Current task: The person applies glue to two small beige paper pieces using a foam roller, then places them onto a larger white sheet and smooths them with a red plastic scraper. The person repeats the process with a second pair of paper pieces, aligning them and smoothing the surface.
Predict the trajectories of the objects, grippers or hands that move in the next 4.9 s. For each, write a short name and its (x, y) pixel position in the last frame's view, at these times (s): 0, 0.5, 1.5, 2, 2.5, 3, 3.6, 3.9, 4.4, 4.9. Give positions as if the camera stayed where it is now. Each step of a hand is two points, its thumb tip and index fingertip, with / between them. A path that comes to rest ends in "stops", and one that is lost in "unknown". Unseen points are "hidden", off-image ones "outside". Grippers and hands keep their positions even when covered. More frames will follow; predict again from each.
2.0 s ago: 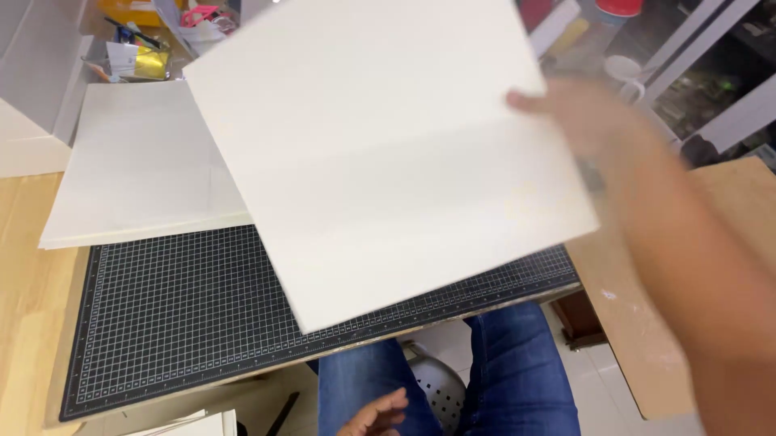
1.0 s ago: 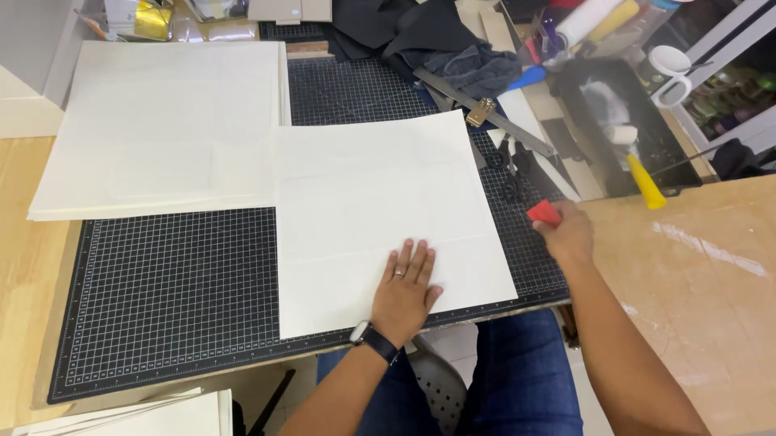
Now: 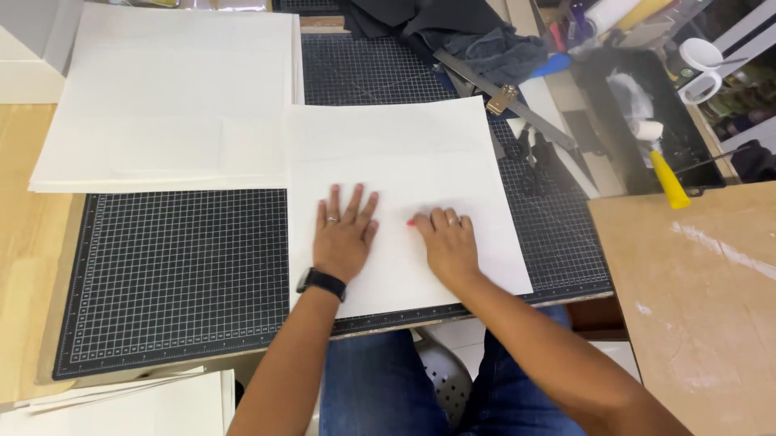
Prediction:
red plastic scraper: (426, 222) (390, 257) (370, 304) (486, 282) (424, 190) (413, 93) (365, 93) (358, 160) (402, 97) (418, 125)
left hand: (376, 224)/(376, 196) (348, 225)/(347, 196) (344, 238)/(329, 206) (346, 239)/(332, 211) (400, 251)/(392, 218) (396, 245)/(387, 209) (396, 245)/(386, 209) (399, 246)/(386, 210) (400, 234)/(387, 200) (401, 172)/(392, 147)
right hand: (428, 231)/(418, 225) (393, 265)/(384, 258) (378, 312)/(363, 302) (491, 292)/(486, 281) (429, 198)/(420, 194) (417, 98)/(412, 90) (378, 104)/(361, 92) (367, 168)/(348, 162) (404, 105)/(403, 90) (423, 131)/(417, 126)

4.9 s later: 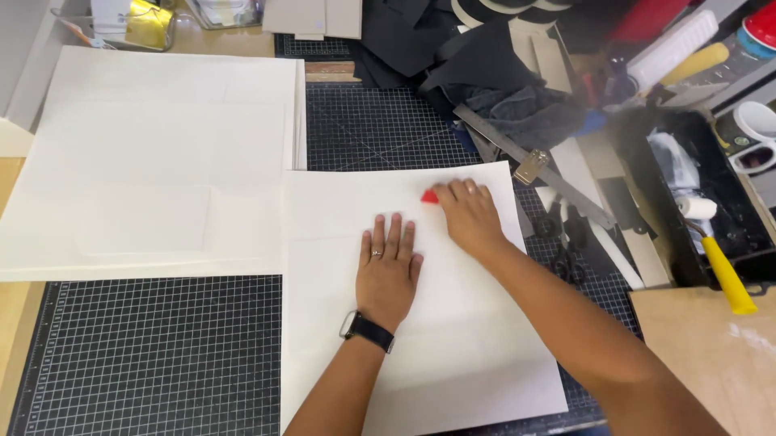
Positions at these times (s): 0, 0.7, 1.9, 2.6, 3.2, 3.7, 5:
red plastic scraper: (440, 195) (430, 224) (367, 225) (432, 271) (436, 150) (468, 208) (451, 187)
left hand: (421, 257)/(410, 224) (412, 265)/(390, 230) (391, 283)/(341, 236) (400, 261)/(377, 226) (412, 254)/(395, 221) (441, 216)/(427, 187) (441, 216)/(428, 187)
right hand: (446, 203)/(438, 195) (439, 232)/(425, 226) (373, 233)/(360, 227) (441, 279)/(427, 274) (438, 158)/(433, 149) (460, 201)/(474, 208) (446, 180)/(460, 183)

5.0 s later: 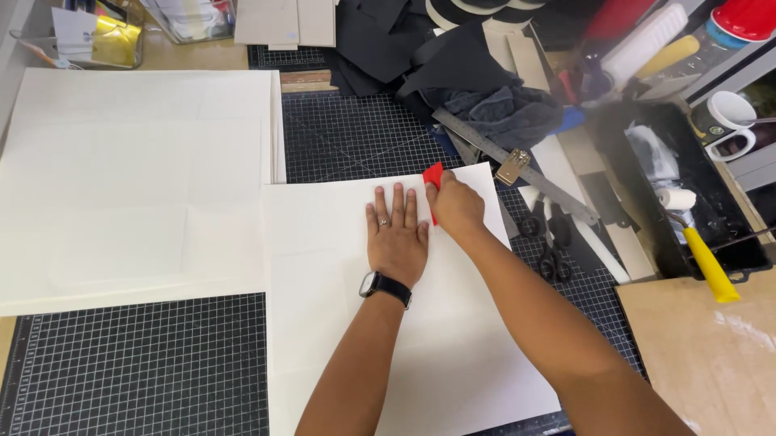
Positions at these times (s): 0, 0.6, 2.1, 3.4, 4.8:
red plastic scraper: (435, 191) (421, 194) (393, 198) (355, 265) outside
left hand: (426, 222)/(411, 193) (428, 251)/(408, 218) (377, 259)/(355, 227) (335, 332)/(319, 293) (330, 335)/(305, 298)
right hand: (430, 185)/(445, 187) (423, 199)/(422, 198) (401, 207)/(393, 202) (363, 278)/(351, 268) outside

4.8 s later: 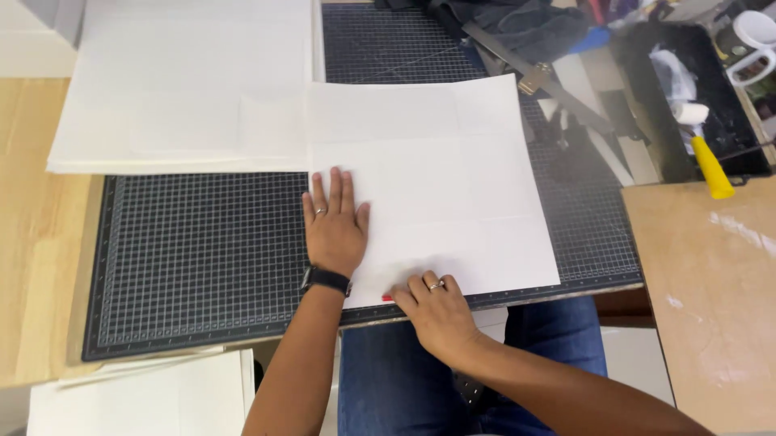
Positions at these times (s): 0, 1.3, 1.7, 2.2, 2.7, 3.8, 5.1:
large white paper sheet: (424, 185) (424, 185) (424, 185) (424, 185) (424, 185) (424, 185) (387, 249)
red plastic scraper: (400, 294) (489, 245) (496, 230) (475, 225) (471, 238) (448, 142) (461, 327)
left hand: (367, 205)/(346, 173) (462, 240)/(453, 207) (460, 240)/(453, 207) (449, 242)/(439, 209) (431, 238)/(422, 205) (449, 380)/(454, 351) (313, 153)/(299, 111)
right hand: (415, 302)/(396, 290) (485, 240)/(497, 245) (502, 240)/(504, 234) (489, 232)/(481, 229) (485, 244)/(479, 240) (436, 163)/(453, 140) (440, 345)/(463, 326)

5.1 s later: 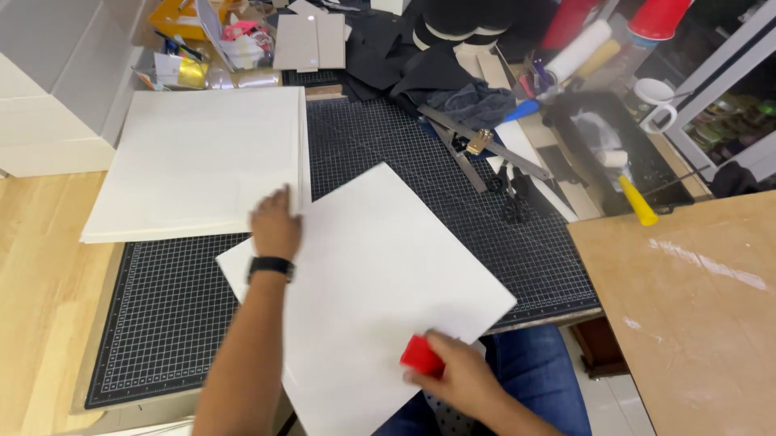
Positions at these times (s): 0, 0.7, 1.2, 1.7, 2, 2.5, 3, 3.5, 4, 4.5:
large white paper sheet: (361, 294) (361, 284) (361, 284) (361, 284) (361, 284) (361, 284) (366, 293) (370, 275) (369, 269) (371, 268)
red plastic scraper: (424, 357) (463, 296) (446, 284) (450, 265) (414, 212) (396, 216) (441, 287) (452, 295) (442, 274) (436, 236)
left hand: (298, 216)/(286, 184) (398, 258)/(385, 233) (421, 270)/(411, 243) (390, 253)/(374, 230) (390, 252)/(374, 228) (388, 253)/(371, 229) (307, 343)/(284, 314) (333, 384)/(308, 360) (323, 350)/(320, 324) (334, 332)/(324, 305)
right hand: (405, 375)/(427, 357) (472, 297)/(468, 295) (456, 281)/(450, 280) (461, 264)/(455, 263) (420, 212)/(418, 211) (400, 218)/(400, 213) (450, 293)/(443, 283) (457, 303)/(453, 289) (454, 281)/(448, 271) (450, 244)/(447, 236)

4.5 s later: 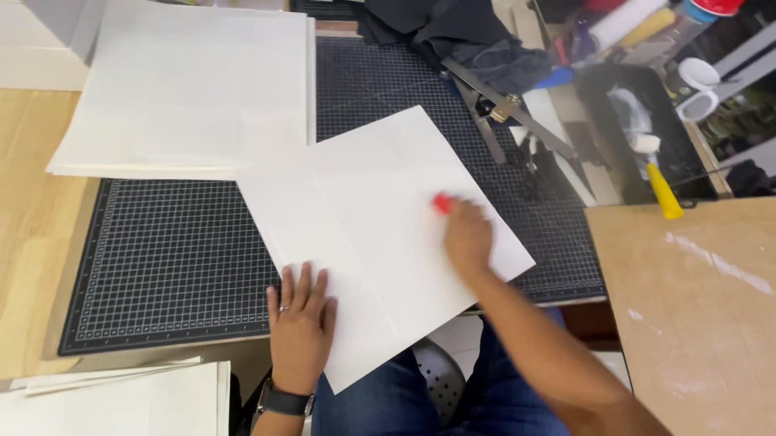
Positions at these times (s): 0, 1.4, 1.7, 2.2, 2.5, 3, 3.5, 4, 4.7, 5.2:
large white paper sheet: (378, 236) (378, 236) (378, 236) (378, 236) (378, 236) (378, 236) (378, 236) (378, 236) (378, 236) (371, 267)
red plastic scraper: (447, 206) (462, 236) (461, 235) (458, 232) (463, 243) (464, 239) (468, 245) (486, 259) (470, 254) (513, 276)
left hand: (334, 300)/(324, 271) (444, 274)/(439, 241) (445, 275)/(440, 242) (444, 278)/(439, 244) (444, 279)/(439, 245) (445, 277)/(439, 244) (445, 276)/(440, 242) (445, 273)/(439, 241) (445, 275)/(439, 243) (442, 321)/(436, 275)
right hand: (461, 217)/(458, 208) (469, 236)/(467, 233) (469, 235)/(466, 231) (464, 237)/(460, 232) (471, 245)/(465, 241) (471, 241)/(469, 238) (476, 247)/(474, 242) (488, 272)/(490, 260) (467, 262)/(480, 267) (511, 279)/(519, 276)

